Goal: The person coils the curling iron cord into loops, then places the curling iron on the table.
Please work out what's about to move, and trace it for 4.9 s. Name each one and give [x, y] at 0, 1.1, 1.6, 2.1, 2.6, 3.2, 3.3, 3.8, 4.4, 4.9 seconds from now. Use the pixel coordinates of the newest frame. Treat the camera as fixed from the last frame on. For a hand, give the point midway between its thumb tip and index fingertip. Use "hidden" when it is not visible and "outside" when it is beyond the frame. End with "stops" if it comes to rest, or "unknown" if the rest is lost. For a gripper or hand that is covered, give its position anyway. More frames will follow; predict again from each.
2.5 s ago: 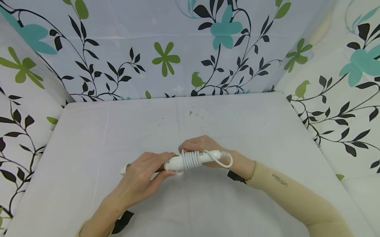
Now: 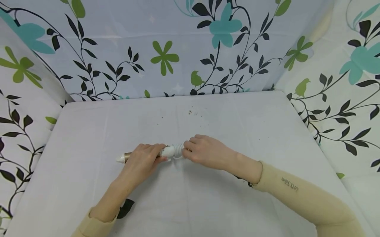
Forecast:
white curling iron with cord: [168, 152] [179, 162] [179, 153] [177, 139] [169, 129] [165, 128] [166, 130] [174, 137] [180, 150] [183, 155]
left hand: [164, 155] [176, 164] [176, 157] [175, 141] [167, 132] [164, 131] [164, 132] [172, 140] [178, 153] [180, 158]
right hand: [187, 151] [184, 150] [182, 145] [181, 144] [175, 157] [180, 155] [180, 155] [179, 150] [182, 139] [184, 136]

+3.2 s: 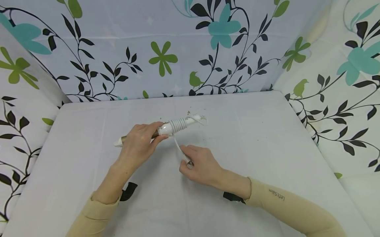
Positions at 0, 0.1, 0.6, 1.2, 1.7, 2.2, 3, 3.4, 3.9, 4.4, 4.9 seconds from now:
white curling iron with cord: [164, 130] [165, 131] [173, 138] [179, 151] [182, 157] [185, 160] [185, 156] [184, 153] [183, 147] stops
left hand: [162, 132] [163, 133] [171, 141] [177, 154] [179, 159] [182, 163] [182, 159] [182, 156] [181, 149] [181, 146] [180, 146]
right hand: [179, 156] [179, 156] [178, 151] [181, 141] [183, 137] [185, 142] [188, 143] [189, 139] stops

